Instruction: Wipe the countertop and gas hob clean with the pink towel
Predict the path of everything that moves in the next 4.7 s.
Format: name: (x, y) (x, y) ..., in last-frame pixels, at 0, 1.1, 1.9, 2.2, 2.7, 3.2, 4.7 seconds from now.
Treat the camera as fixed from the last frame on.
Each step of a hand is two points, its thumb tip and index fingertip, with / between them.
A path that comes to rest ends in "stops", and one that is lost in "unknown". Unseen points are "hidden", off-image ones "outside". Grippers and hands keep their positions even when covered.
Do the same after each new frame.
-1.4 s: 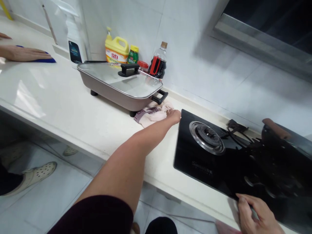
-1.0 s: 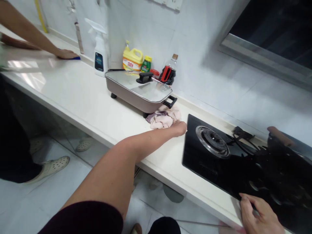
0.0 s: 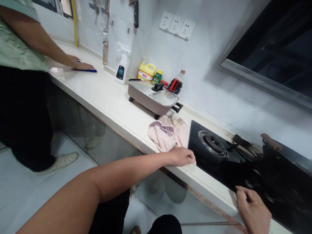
pink towel with purple stripe: (168, 134) (171, 133) (164, 134) (165, 136) (165, 137) (173, 144) (163, 147)
left hand: (192, 162)/(193, 163) (190, 150)/(192, 149) (173, 159)/(174, 148) (185, 175)/(186, 160) (186, 174)/(188, 159) (203, 189)/(198, 170) unknown
right hand: (241, 190)/(237, 188) (241, 187)/(236, 186) (187, 171)/(184, 164) (198, 172)/(193, 165) (194, 167)/(188, 160) (208, 177)/(204, 170) (190, 170)/(188, 165)

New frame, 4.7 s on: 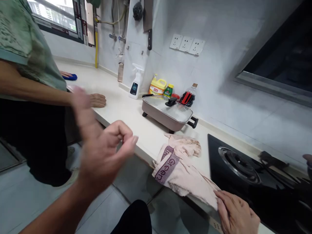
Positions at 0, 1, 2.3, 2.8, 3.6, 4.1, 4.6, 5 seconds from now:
pink towel with purple stripe: (181, 168) (185, 170) (196, 193) (191, 184) (184, 170) (174, 162) (175, 165) (178, 167)
right hand: (218, 202)/(214, 194) (221, 209)/(219, 199) outside/(246, 231) unknown

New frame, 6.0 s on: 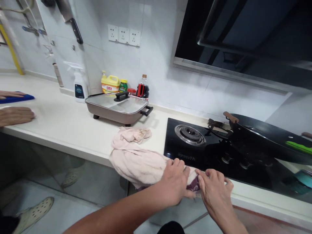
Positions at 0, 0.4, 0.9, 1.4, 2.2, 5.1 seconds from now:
pink towel with purple stripe: (140, 162) (145, 162) (135, 154) (140, 161) (146, 161) (158, 174)
left hand: (197, 198)/(187, 173) (197, 190)/(191, 173) (162, 177)/(160, 161) (186, 195)/(182, 170) (189, 188)/(185, 172) (150, 158)/(149, 158)
right hand: (200, 177)/(196, 171) (197, 176)/(198, 174) (167, 167)/(166, 166) (190, 172)/(186, 166) (197, 173)/(198, 174) outside

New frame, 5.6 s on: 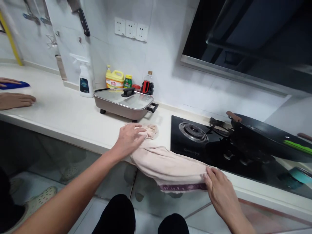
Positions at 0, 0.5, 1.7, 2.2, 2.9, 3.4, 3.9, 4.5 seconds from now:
pink towel with purple stripe: (165, 164) (167, 164) (178, 139) (177, 138) (181, 145) (155, 150) (161, 157) (226, 183)
left hand: (145, 136)/(146, 133) (146, 146)/(145, 142) (143, 154)/(149, 140) (145, 151)/(150, 142) (144, 147)/(146, 144) (145, 142)/(145, 130) (144, 143)/(144, 136) (145, 143)/(143, 137)
right hand: (205, 178)/(203, 170) (208, 171)/(208, 171) unknown

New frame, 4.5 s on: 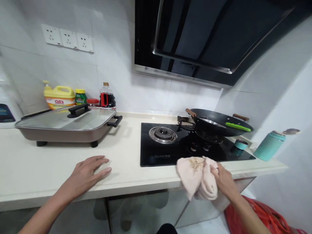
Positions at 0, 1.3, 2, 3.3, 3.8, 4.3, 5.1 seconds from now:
pink towel with purple stripe: (198, 175) (152, 184) (170, 193) (227, 203) (196, 195) (188, 199) (223, 214)
right hand: (211, 166)/(209, 165) (143, 192)/(145, 166) (217, 166)/(213, 164) (228, 156)/(225, 155) (183, 160)/(182, 152) (184, 164)/(178, 160) (227, 161)/(227, 160)

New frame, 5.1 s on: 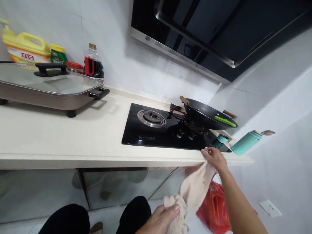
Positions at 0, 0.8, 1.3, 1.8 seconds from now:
pink towel with purple stripe: (191, 193) (192, 195) (190, 195) (186, 196)
left hand: (177, 206)/(180, 213) (180, 203)/(185, 215) (176, 201)/(181, 213) (173, 200)/(178, 211)
right hand: (206, 151)/(206, 151) (203, 153)/(201, 152) stops

